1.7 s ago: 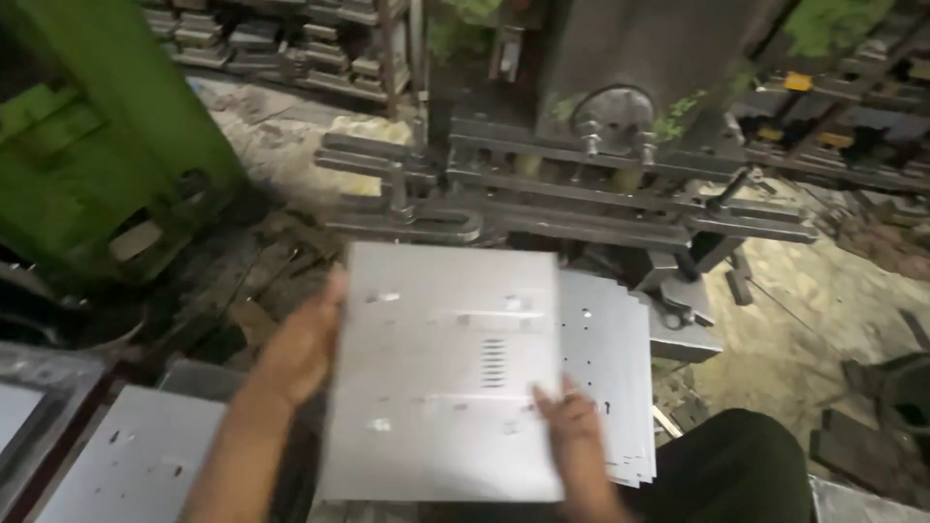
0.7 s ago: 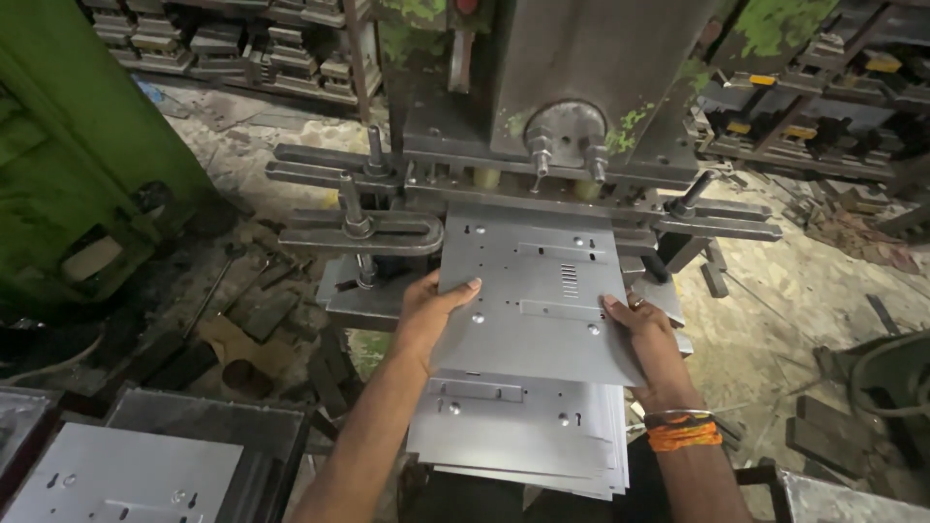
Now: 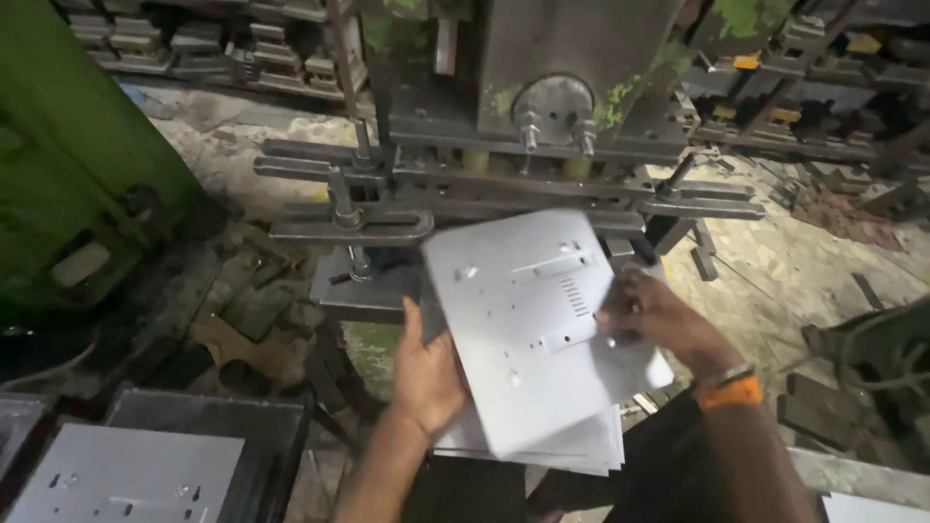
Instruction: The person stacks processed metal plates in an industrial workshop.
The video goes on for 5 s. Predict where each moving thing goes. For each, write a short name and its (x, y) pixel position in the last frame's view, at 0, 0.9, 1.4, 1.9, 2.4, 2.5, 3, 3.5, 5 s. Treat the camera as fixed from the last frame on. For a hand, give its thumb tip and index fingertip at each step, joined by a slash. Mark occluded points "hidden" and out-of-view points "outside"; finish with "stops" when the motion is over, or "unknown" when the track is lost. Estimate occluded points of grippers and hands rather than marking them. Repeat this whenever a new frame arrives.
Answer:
perforated grey metal plate: (541, 328) (540, 310) (527, 278) (524, 286) (531, 304) (516, 323) (507, 391) stops
perforated grey metal plate: (131, 479) (131, 479) (131, 479) (131, 479) (131, 479) (131, 479) (131, 479) outside (531, 283)
left hand: (420, 310)/(488, 312) (466, 321)/(493, 317) (453, 276)/(477, 273) (450, 274)/(474, 268) (458, 296)/(468, 283) (428, 306)/(419, 286) (209, 374)/(211, 362) (86, 434)/(38, 473) (473, 272)/(476, 276)
right hand: (597, 316)/(602, 291) (615, 290)/(612, 273) (599, 285)/(590, 270) (597, 283)/(587, 272) (599, 303)/(598, 284) (597, 319)/(611, 290) outside/(280, 506) outside/(208, 509) (615, 279)/(607, 277)

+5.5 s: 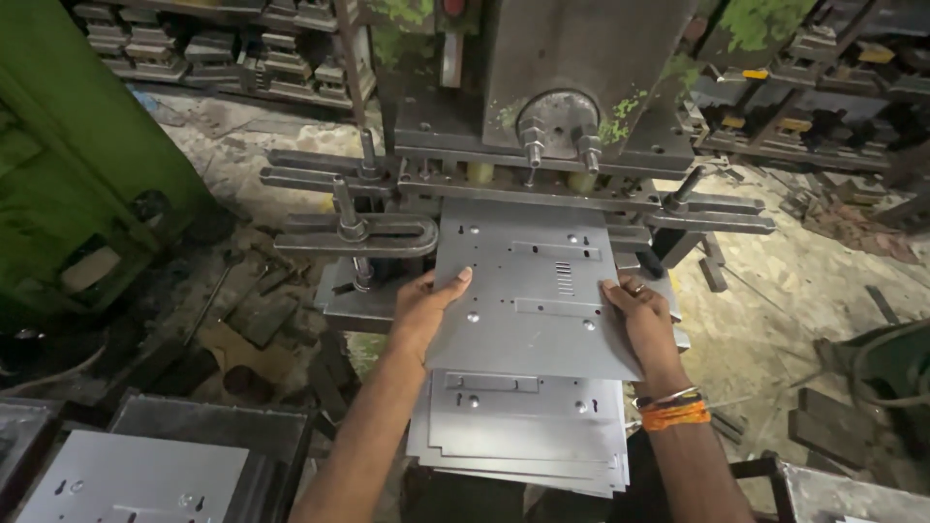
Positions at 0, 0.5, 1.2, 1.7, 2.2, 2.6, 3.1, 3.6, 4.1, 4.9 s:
perforated grey metal plate: (530, 288) (529, 291) (565, 404) (561, 361) (540, 281) (531, 279) (538, 284) (525, 355) (530, 387) (530, 387)
perforated grey metal plate: (138, 484) (138, 484) (138, 484) (138, 484) (138, 484) (138, 484) (138, 484) (138, 484) (138, 484) outside
left hand: (469, 275)/(467, 274) (465, 271)/(465, 275) (415, 326)/(505, 334) (483, 358)/(492, 347) (481, 265)/(482, 268) (473, 261)/(473, 262) (477, 263)/(473, 265) (414, 300)/(405, 291) (205, 365)/(192, 357) (57, 397)/(26, 441)
right hand: (608, 283)/(602, 287) (607, 283)/(599, 288) (552, 338)/(526, 271) (630, 319)/(652, 273) (615, 287)/(614, 289) (605, 285)/(596, 277) (607, 287)/(600, 277) (603, 333)/(610, 334) outside/(236, 509) outside/(239, 493)

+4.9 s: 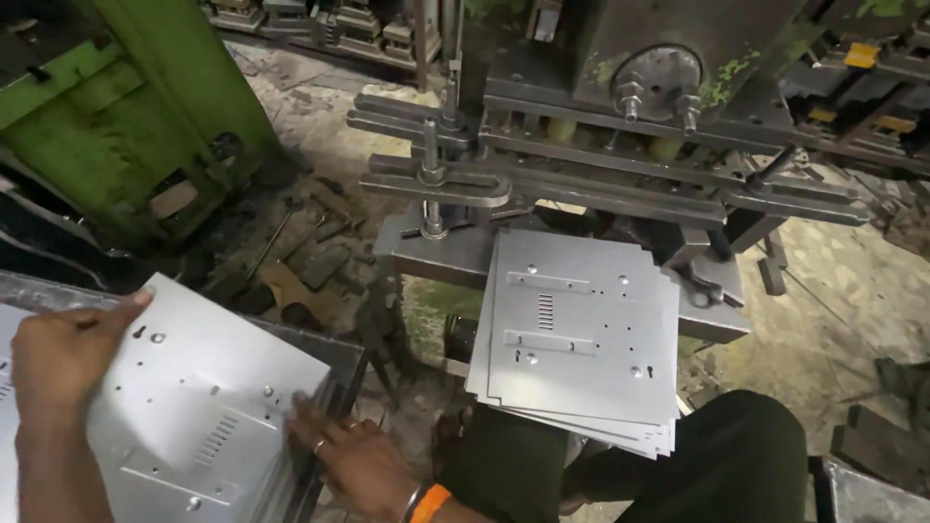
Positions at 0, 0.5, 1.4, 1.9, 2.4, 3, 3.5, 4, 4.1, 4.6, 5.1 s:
perforated grey metal plate: (203, 407) (443, 350) (602, 250) (600, 250) (597, 259) (632, 346) (621, 259) (600, 252) (599, 251) (596, 258) (595, 279)
left hand: (144, 302)/(114, 339) (333, 233)/(342, 237) (533, 217)/(531, 220) (531, 213)/(527, 219) (526, 215)/(523, 225) (530, 297)/(562, 301) (546, 261)/(547, 252) (537, 233)/(538, 232) (538, 233)/(536, 231) (536, 233)/(535, 231) (534, 261)/(529, 255)
right hand: (335, 479)/(297, 412) (470, 393)/(492, 371) (666, 250)/(663, 263) (661, 253)/(656, 268) (652, 250)/(660, 251) (601, 320)/(604, 221) (698, 271)/(692, 266) (673, 263)/(664, 266) (672, 262)/(664, 268) (674, 263)/(660, 262) (667, 294)/(661, 280)

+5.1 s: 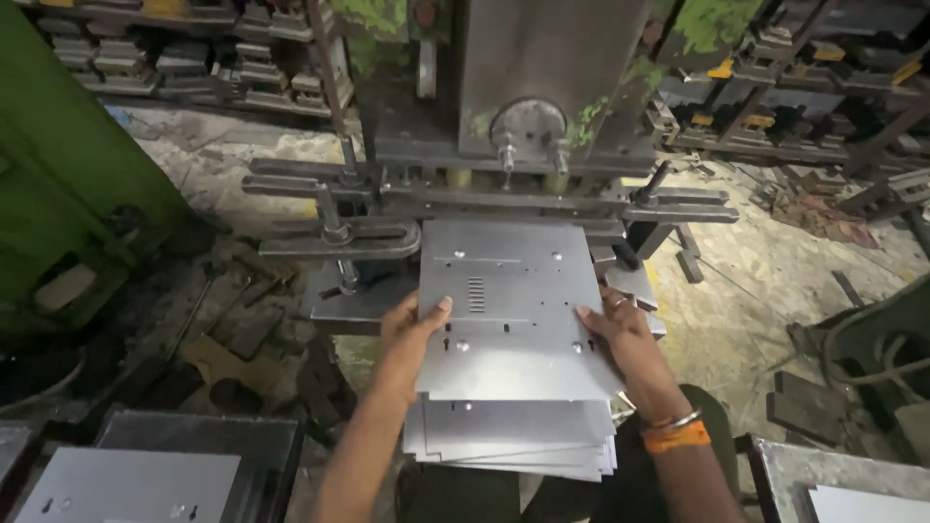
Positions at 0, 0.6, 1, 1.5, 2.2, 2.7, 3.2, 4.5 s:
perforated grey metal plate: (513, 308) (514, 357) stops
perforated grey metal plate: (131, 488) (131, 488) (131, 488) outside (140, 502) (363, 403) (517, 322) (509, 288)
left hand: (448, 301)/(446, 294) (241, 377)/(234, 364) (92, 452)/(30, 470) (64, 424)/(31, 468) (61, 396)/(55, 421) (277, 305)/(270, 316) (463, 324)/(461, 315) (449, 268)/(448, 273)
right hand: (578, 313)/(574, 298) (314, 510)/(287, 467) outside/(216, 522) outside outside/(317, 438) (432, 436)/(435, 410) (595, 337)/(590, 316) (575, 284)/(571, 283)

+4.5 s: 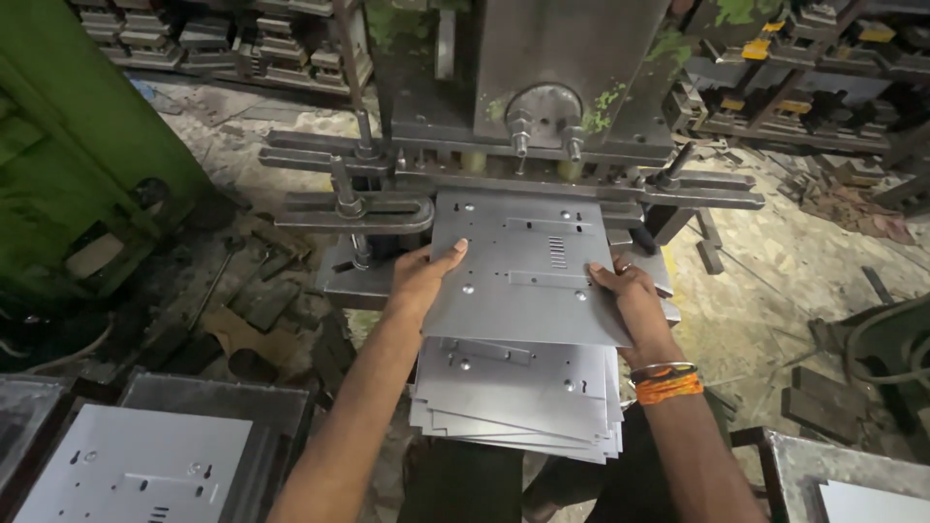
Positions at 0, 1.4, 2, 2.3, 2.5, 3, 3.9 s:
perforated grey metal plate: (525, 267) (535, 340) (534, 259) (527, 256) (525, 257) (526, 262) (514, 333)
left hand: (464, 246)/(463, 252) (465, 330)/(489, 320) (462, 248)/(480, 242) (449, 243)/(470, 235) (452, 243)/(472, 236) (451, 244)/(470, 236) (343, 296)/(342, 287)
right hand: (593, 265)/(589, 265) (599, 286)/(631, 230) (607, 257)/(597, 248) (599, 256)/(592, 244) (598, 255)/(591, 242) (598, 254)/(590, 238) (524, 320)/(523, 298)

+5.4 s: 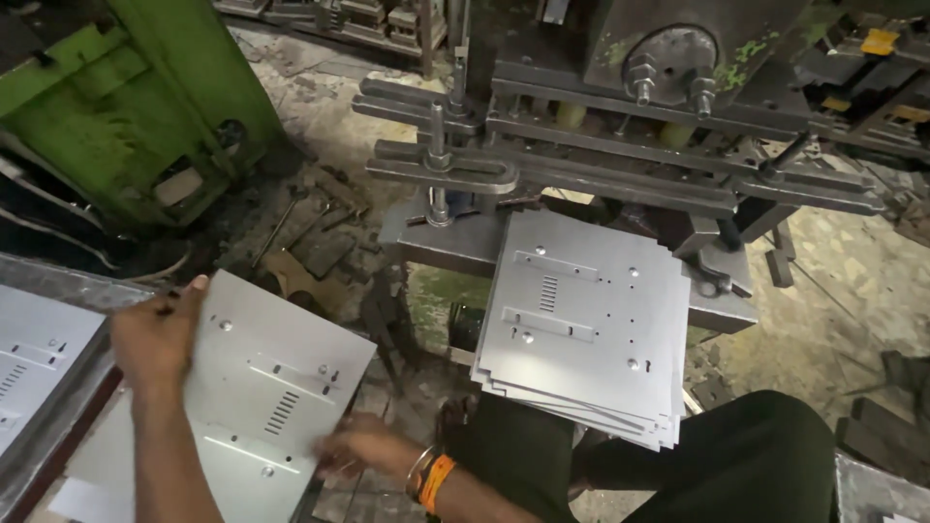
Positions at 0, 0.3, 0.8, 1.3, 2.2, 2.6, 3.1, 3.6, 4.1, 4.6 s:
perforated grey metal plate: (254, 407) (295, 378) (595, 290) (640, 224) (636, 230) (640, 244) (682, 321) (681, 263) (658, 226) (646, 230)
left hand: (206, 286)/(180, 309) (208, 272)/(219, 286) (437, 248)/(480, 251) (553, 222)/(547, 224) (539, 219)/(531, 223) (517, 229)/(536, 231) (481, 268)/(566, 275) (516, 274)/(552, 270) (543, 218)/(546, 218) (538, 219)/(535, 217)
right hand: (322, 438)/(319, 439) (359, 410)/(358, 397) (642, 323)/(637, 309) (687, 253)/(675, 249) (672, 251)/(662, 250) (650, 266)/(679, 251) (589, 292)/(585, 206) (688, 265)/(716, 238) (677, 252)/(665, 254) (670, 249)/(663, 260)

